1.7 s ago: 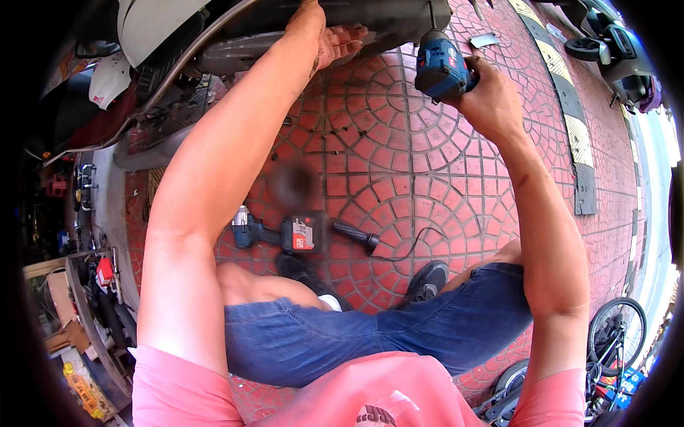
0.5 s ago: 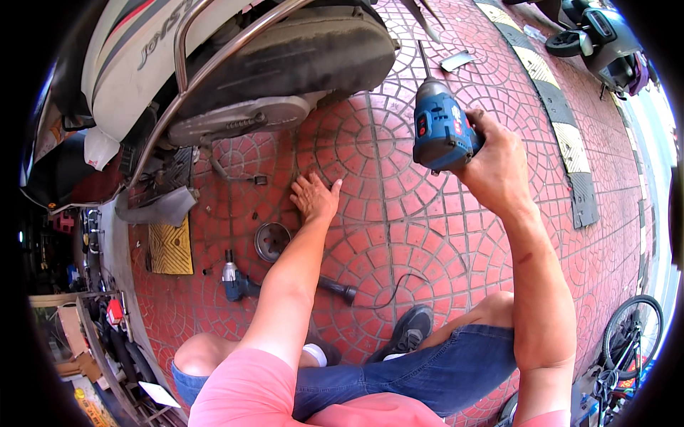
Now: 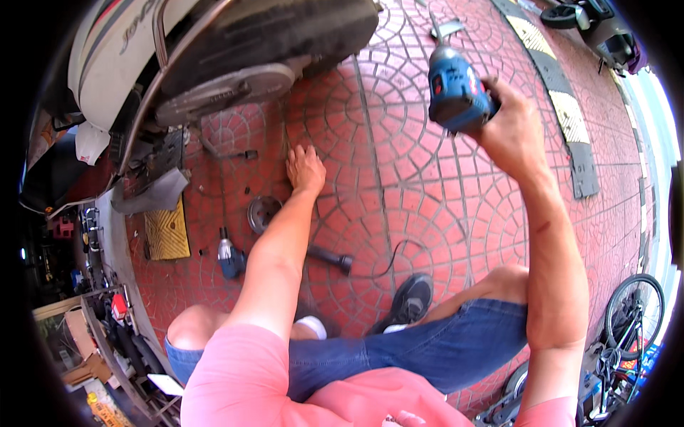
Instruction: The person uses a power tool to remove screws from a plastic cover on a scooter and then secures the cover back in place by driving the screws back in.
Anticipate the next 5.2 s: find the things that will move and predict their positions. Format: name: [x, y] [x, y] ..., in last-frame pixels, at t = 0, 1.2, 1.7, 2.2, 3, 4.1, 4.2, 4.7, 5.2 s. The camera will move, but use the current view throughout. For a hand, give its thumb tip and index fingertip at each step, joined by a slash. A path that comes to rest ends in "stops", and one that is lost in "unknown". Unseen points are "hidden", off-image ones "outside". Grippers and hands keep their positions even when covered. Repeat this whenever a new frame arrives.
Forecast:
blue cordless impact driver: [457, 92] [410, 106] [410, 106] [403, 109] [400, 107] [400, 112] [405, 108] [403, 117] [402, 113]
left hand: [317, 159]/[311, 149] [330, 175]/[310, 156] [331, 166]/[321, 155] [316, 174]/[308, 160] [310, 174]/[306, 164] [318, 165]/[300, 166] [323, 173]/[301, 166] [314, 171]/[309, 171] [261, 125]/[272, 130]
right hand: [455, 114]/[477, 83] [414, 118]/[436, 90] [416, 123]/[433, 93] [412, 122]/[431, 95] [410, 128]/[430, 98] [410, 131]/[423, 101] [417, 132]/[425, 97] [422, 137]/[431, 108] [418, 136]/[424, 99]

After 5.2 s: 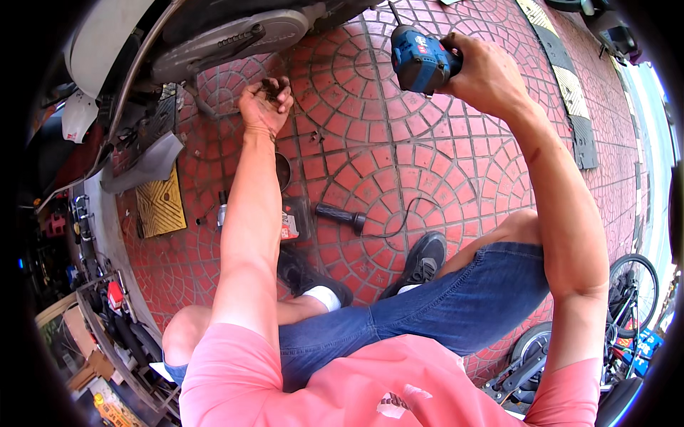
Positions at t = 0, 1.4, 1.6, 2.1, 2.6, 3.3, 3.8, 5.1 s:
blue cordless impact driver: [422, 60] [414, 68] [419, 66] [417, 70] [421, 72] [425, 77] [429, 48] [420, 114]
handful of small dark screws: [270, 91] [292, 115] [304, 134] hidden hidden hidden [327, 83] [305, 70]
left hand: [259, 80]/[273, 83] [292, 87]/[294, 106] [311, 115]/[309, 127] [310, 143]/[299, 133] [314, 141]/[303, 135] [323, 135]/[309, 136] [335, 72]/[343, 73] [308, 28]/[324, 46]
right hand: [439, 82]/[444, 48] [433, 86]/[440, 54] [438, 87]/[445, 54] [438, 90]/[444, 57] [440, 91]/[446, 58] [446, 97]/[456, 71] [451, 85]/[458, 51] [419, 165]/[420, 104]

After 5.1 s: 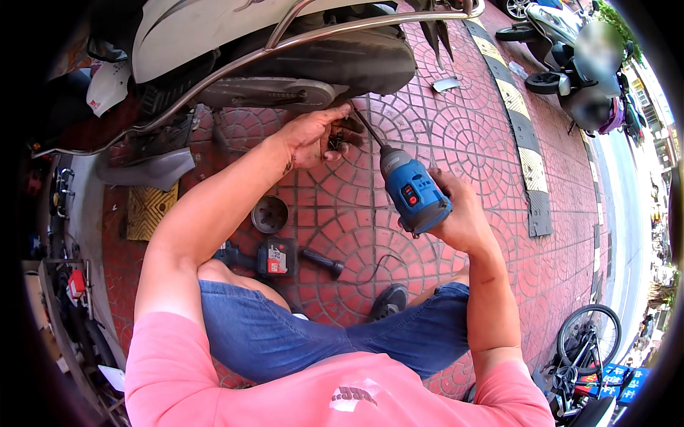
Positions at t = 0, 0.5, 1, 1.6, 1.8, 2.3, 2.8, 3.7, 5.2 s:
blue cordless impact driver: [414, 191] [416, 199] [394, 195] [353, 121] [354, 120] [345, 118] [347, 114] [343, 113] [439, 136]
handful of small dark screws: [337, 140] [336, 128] [333, 113] [329, 80] [330, 81] [325, 78] [327, 76] [323, 71] hidden
left hand: [347, 108]/[355, 127] [341, 94]/[349, 118] [348, 72]/[348, 99] [332, 46]/[339, 59] [335, 47]/[340, 58] [328, 44]/[335, 54] [330, 43]/[337, 51] [330, 39]/[336, 52] [429, 135]/[417, 145]
right hand: [408, 223]/[414, 184] [408, 226]/[411, 185] [405, 199]/[406, 172] [369, 131]/[370, 105] [367, 129]/[370, 105] [361, 129]/[363, 103] [361, 125]/[363, 97] [364, 122]/[364, 92] [435, 153]/[451, 125]

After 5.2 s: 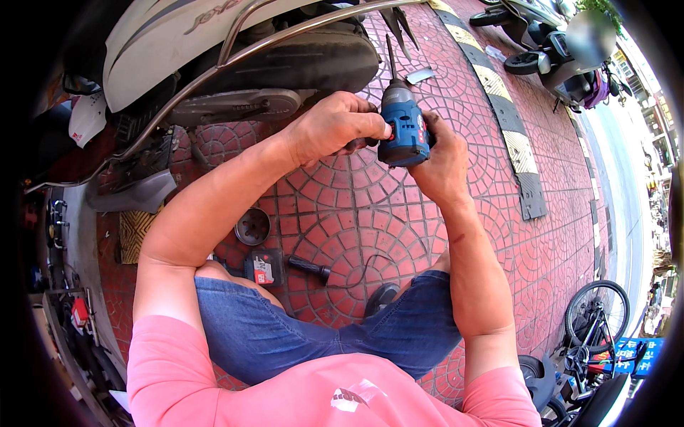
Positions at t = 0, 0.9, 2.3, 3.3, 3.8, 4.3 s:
blue cordless impact driver: [403, 128] [395, 126] [379, 160] [380, 174] [374, 168] [362, 161]
handful of small dark screws: hidden [335, 139] [319, 122] [304, 101] [312, 92] [332, 121]
left hand: [386, 128]/[377, 141] [354, 116]/[356, 134] [322, 104]/[329, 110] [307, 79]/[315, 92] [316, 66]/[328, 82] [344, 96]/[350, 108]
right hand: [400, 146]/[415, 115] [389, 147]/[405, 112] [377, 179]/[384, 144] [379, 196]/[377, 158] [372, 180]/[378, 147] [381, 165]/[380, 143]

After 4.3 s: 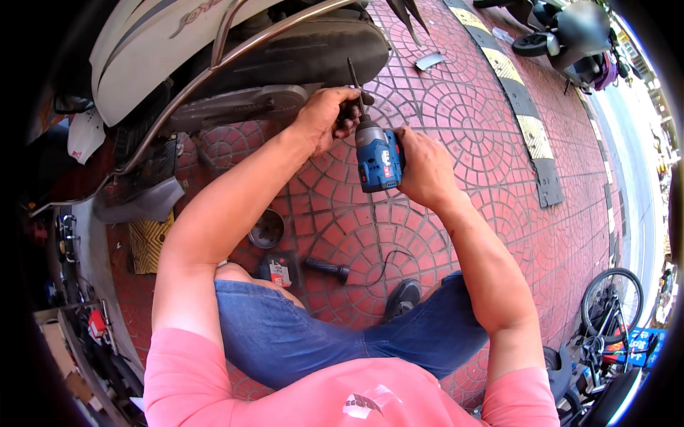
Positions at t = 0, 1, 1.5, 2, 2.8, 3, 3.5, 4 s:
blue cordless impact driver: [378, 157] [410, 175] [398, 188] [395, 193] [378, 187] [380, 177] [378, 174] [398, 158]
left hand: [355, 89]/[363, 101] [358, 104]/[356, 111] [338, 95]/[346, 102] [339, 92]/[347, 98] [340, 92]/[345, 101] [340, 89]/[353, 101] [340, 87]/[348, 95] [355, 99]/[362, 91]
right hand: [399, 160]/[397, 138] [431, 181]/[426, 155] [422, 193]/[413, 163] [418, 200]/[409, 171] [402, 188]/[400, 171] [399, 179]/[399, 165] [398, 169]/[390, 154] [395, 173]/[394, 147]

